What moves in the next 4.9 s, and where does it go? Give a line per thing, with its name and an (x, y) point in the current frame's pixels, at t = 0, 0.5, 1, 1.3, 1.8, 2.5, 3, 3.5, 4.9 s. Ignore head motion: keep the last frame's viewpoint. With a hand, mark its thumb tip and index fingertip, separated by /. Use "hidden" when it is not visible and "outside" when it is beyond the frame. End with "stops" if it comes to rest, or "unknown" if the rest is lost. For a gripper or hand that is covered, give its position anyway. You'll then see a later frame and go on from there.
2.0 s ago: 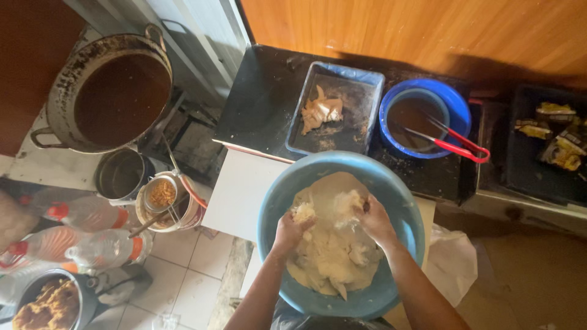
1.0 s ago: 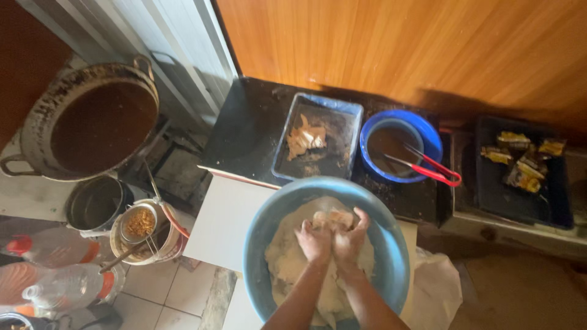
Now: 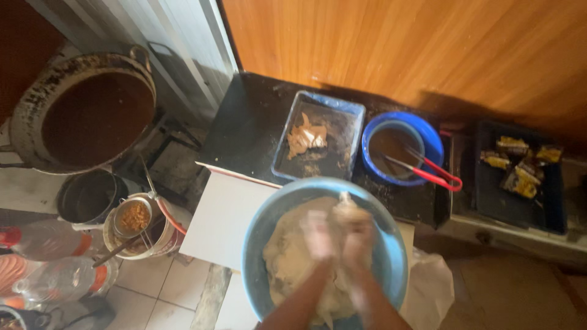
flour-coated chicken piece: (349, 212) (353, 213) (313, 149) stops
flour-coated chicken piece: hidden hidden hidden hidden (345, 261) (363, 281) (354, 265) (342, 251) hidden
left hand: (313, 217)/(302, 214) (323, 219)/(309, 210) (354, 295)/(353, 282) (336, 283)/(336, 267) (298, 241)/(281, 228) (324, 245)/(307, 223) (313, 243)/(318, 239) (313, 250)/(315, 242) (299, 259)/(288, 231)
right hand: (363, 217)/(356, 215) (350, 220)/(351, 217) (352, 177)/(360, 167) (351, 245)/(351, 239) (356, 263)/(350, 254) (360, 289)/(361, 275) (359, 270)/(355, 261) (342, 245)/(335, 239) (340, 243)/(342, 228)

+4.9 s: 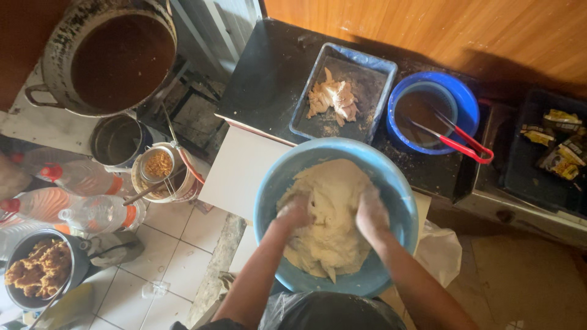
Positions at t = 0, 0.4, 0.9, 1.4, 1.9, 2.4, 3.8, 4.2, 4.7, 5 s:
flour-coated chicken piece: hidden (361, 208) (366, 201) (361, 183) (361, 181) (357, 199) (358, 185) (372, 182) (373, 174) (368, 117)
flour-coated chicken wing: hidden hidden hidden (315, 177) (329, 181) (350, 178) hidden hidden hidden hidden
left hand: (315, 219)/(306, 192) (320, 209)/(310, 198) (328, 207)/(310, 194) (324, 183)/(322, 186) (331, 181)/(329, 187) (350, 182)/(343, 182) (320, 181)/(311, 173) (320, 182)/(312, 175) (327, 180)/(314, 172) (321, 200)/(313, 186)
right hand: (358, 207)/(362, 192) (364, 209)/(371, 201) (370, 205)/(372, 204) (356, 190)/(360, 184) (357, 188)/(361, 181) (350, 201)/(348, 204) (360, 190)/(365, 179) (362, 191)/(367, 184) (360, 188)/(368, 176) (370, 134)/(386, 119)

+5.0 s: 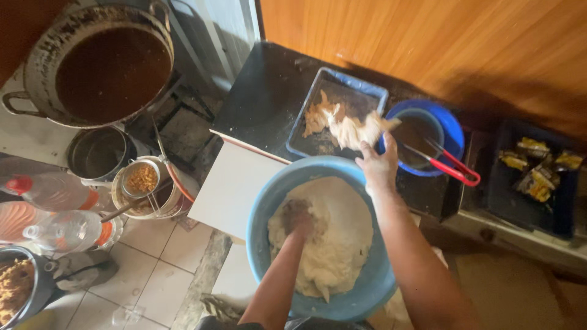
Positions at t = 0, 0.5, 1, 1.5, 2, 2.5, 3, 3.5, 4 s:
flour-coated chicken piece: (360, 131) (342, 127) stops
flour-coated chicken piece: hidden hidden hidden (357, 208) (360, 217) (344, 217) (360, 215) (372, 191) (366, 192)
flour-coated chicken piece: hidden hidden hidden (311, 210) (312, 202) (318, 203) (310, 197) (300, 189) (310, 198)
left hand: (312, 211)/(304, 197) (305, 204)/(310, 190) (299, 209)/(290, 215) (314, 212)/(317, 207) (311, 204)/(309, 207) (320, 208)/(317, 204) (327, 240)/(319, 233) (310, 197)/(303, 188) (321, 206)/(310, 192)
right hand: (364, 147)/(378, 133) (334, 220)/(333, 216) (331, 216)/(319, 223) (344, 216)/(340, 212) (356, 225)/(357, 212) (342, 216)/(345, 210) (366, 223)/(368, 212) (363, 195)/(366, 190) (361, 198)/(359, 197)

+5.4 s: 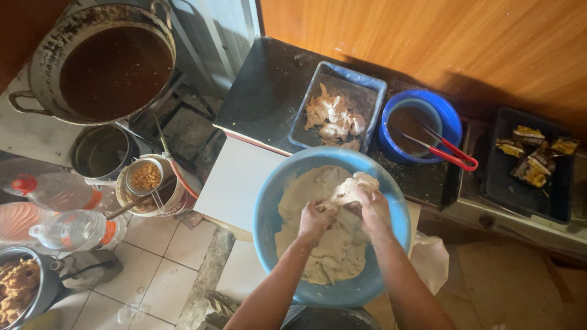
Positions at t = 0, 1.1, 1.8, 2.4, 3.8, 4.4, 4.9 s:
flour-coated chicken piece: (354, 190) (355, 197) (375, 191) (360, 189) (342, 124) stops
flour-coated chicken piece: hidden hidden hidden hidden hidden (309, 201) (299, 192)
left hand: (335, 208)/(327, 204) (330, 218)/(331, 212) (305, 206)/(301, 200) (324, 186)/(323, 183) (308, 209)/(311, 210) (315, 208)/(306, 198) (300, 193)/(294, 185)
right hand: (358, 189)/(356, 182) (350, 195)/(348, 193) (370, 191)/(367, 193) (362, 197)/(358, 192) (334, 205)/(322, 213) (351, 212)/(347, 202) (363, 203)/(363, 195)

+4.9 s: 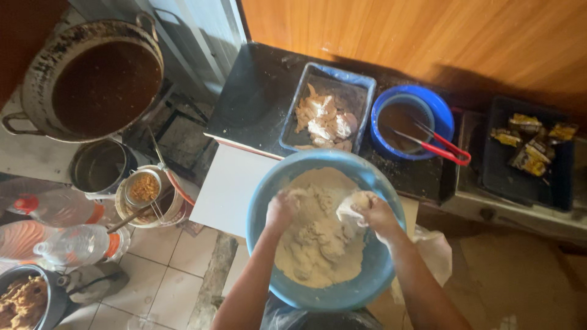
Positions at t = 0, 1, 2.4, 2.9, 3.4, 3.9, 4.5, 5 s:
flour-coated chicken piece: (355, 205) (344, 190) (351, 192) (333, 123) stops
flour-coated chicken piece: (293, 198) (313, 188) hidden hidden hidden hidden hidden hidden
flour-coated chicken piece: hidden hidden hidden hidden (332, 216) (353, 226) (362, 193) (367, 193)
flour-coated chicken piece: hidden hidden hidden hidden hidden (317, 224) (314, 199) (306, 195)
left hand: (294, 199)/(288, 192) (319, 194)/(312, 196) (320, 191)/(311, 185) (309, 212)/(304, 201) (314, 212)/(314, 207) (323, 226)/(317, 223) (326, 199)/(312, 195) (318, 198)/(309, 197)
right hand: (358, 207)/(358, 199) (339, 192)/(351, 186) (345, 188)/(368, 178) (346, 195)/(352, 195) (341, 207)/(333, 210) (358, 223)/(359, 220) (354, 193)/(356, 191) (344, 203)/(352, 191)

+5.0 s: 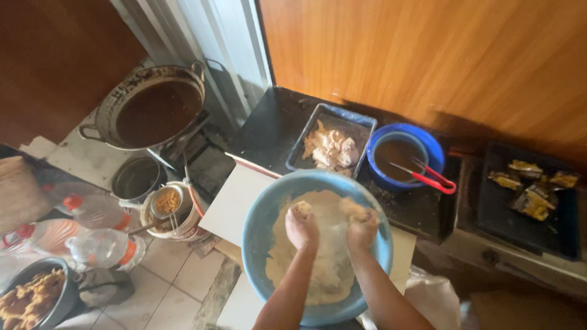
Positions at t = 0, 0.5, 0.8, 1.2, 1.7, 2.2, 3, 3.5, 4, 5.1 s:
flour-coated chicken piece: (356, 210) (334, 223) (354, 208) (354, 227) (347, 218) (345, 219) (351, 209) (348, 158) (341, 153) (341, 153)
left hand: (312, 213)/(305, 212) (323, 224)/(327, 202) (302, 201)/(296, 193) (311, 205)/(310, 203) (314, 202)/(313, 198) (323, 208)/(328, 206) (300, 204)/(305, 202) (296, 242)/(290, 223) (302, 233)/(297, 239) (301, 224)/(303, 225)
right hand: (334, 217)/(343, 207) (327, 231)/(328, 217) (352, 203)/(358, 197) (345, 215)/(350, 208) (343, 209)/(351, 210) (344, 213)/(349, 207) (344, 204)/(339, 201) (341, 159)/(352, 152) (319, 253)/(322, 250) (336, 231)/(336, 220)

